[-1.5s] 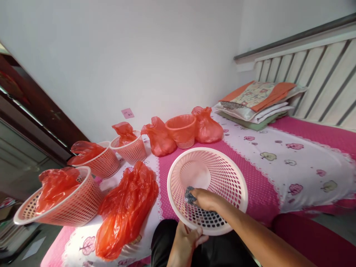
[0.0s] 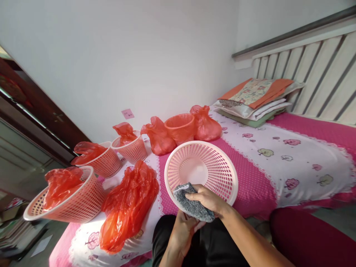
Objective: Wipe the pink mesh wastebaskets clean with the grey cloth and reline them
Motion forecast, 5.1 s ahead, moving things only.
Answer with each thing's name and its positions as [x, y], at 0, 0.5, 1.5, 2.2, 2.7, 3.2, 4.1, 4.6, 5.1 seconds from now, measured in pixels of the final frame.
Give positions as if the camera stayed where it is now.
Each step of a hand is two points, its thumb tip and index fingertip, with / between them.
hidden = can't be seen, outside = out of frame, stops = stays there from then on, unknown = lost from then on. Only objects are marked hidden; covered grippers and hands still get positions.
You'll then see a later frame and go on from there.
grey cloth: [192, 204] [206, 178] [195, 186] [197, 201] [191, 202] [209, 175] [185, 185] [186, 190] [192, 199]
left hand: [202, 215]/[198, 201] [198, 209]/[196, 212] [203, 210]/[200, 206] [202, 212]/[198, 201] [203, 211]/[198, 201] [202, 206]/[201, 203] [190, 204]/[189, 204] [189, 204]/[188, 202] [191, 207]/[190, 201]
right hand: [184, 195]/[181, 194] [203, 170]/[200, 168] [198, 192]/[194, 193] [192, 193]/[194, 195] [183, 191]/[181, 193] [211, 162]/[207, 163] [185, 189]/[184, 188] [188, 196]/[187, 196] [186, 193]/[187, 195]

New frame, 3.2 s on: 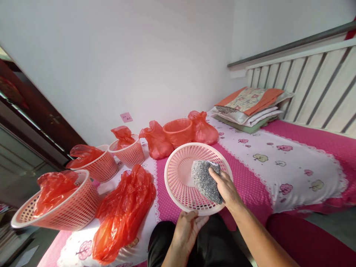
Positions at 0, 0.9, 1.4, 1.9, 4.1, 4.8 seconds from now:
grey cloth: [206, 179] [182, 190] [183, 195] [189, 204] [180, 193] [186, 202]
left hand: [200, 211]/[198, 207] [187, 209]/[186, 209] [187, 209]/[186, 207] [189, 212]/[187, 205] [185, 207]/[186, 210] [187, 207]/[188, 206]
right hand: [209, 166]/[204, 167] [183, 193]/[181, 193] [186, 201]/[184, 201] [184, 198]/[184, 200] [186, 200]/[178, 194] [179, 194]/[178, 196]

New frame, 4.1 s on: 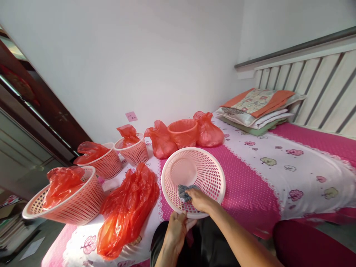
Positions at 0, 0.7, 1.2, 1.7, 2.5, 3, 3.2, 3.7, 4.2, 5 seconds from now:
pink mesh wastebasket: [193, 180] [193, 178] [195, 178] [187, 178] [193, 178] [192, 180] [193, 179] [193, 178] [192, 178] [187, 175]
grey cloth: [185, 193] [191, 203] [189, 198] [186, 190] [183, 181] [187, 192] [187, 193] [188, 198] [188, 204] [200, 178]
left hand: [190, 208]/[191, 210] [192, 208]/[193, 207] [196, 212]/[194, 204] [192, 209]/[191, 205] [196, 211]/[195, 206] [192, 211]/[192, 204] [191, 211]/[190, 202] [191, 210]/[191, 202] [193, 211]/[193, 204] [190, 204]/[189, 205]
right hand: [190, 201]/[182, 195] [184, 194]/[182, 196] [186, 187]/[183, 191] unknown

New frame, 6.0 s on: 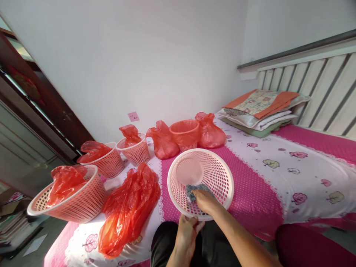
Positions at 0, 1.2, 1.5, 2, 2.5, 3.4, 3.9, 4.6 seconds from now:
pink mesh wastebasket: [200, 182] [195, 179] [193, 178] [197, 182] [197, 183] [195, 180] [195, 180] [189, 180]
grey cloth: hidden [200, 180] [207, 178] [184, 181] [185, 193] [201, 205] [231, 206] [234, 203]
left hand: [200, 216]/[195, 208] [199, 209]/[195, 208] [195, 207]/[193, 205] [189, 209]/[185, 212] [188, 209]/[187, 209] [188, 206]/[189, 209] [190, 206]/[190, 210] [181, 207]/[178, 204]

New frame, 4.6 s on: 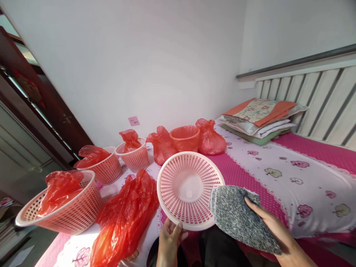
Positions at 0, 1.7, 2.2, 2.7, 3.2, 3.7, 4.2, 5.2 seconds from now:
pink mesh wastebasket: [191, 190] hidden hidden [201, 195] [202, 199] [207, 199] [204, 198] [200, 196]
grey cloth: [239, 217] hidden hidden [195, 183] [189, 178] [188, 185] [185, 194] [212, 207]

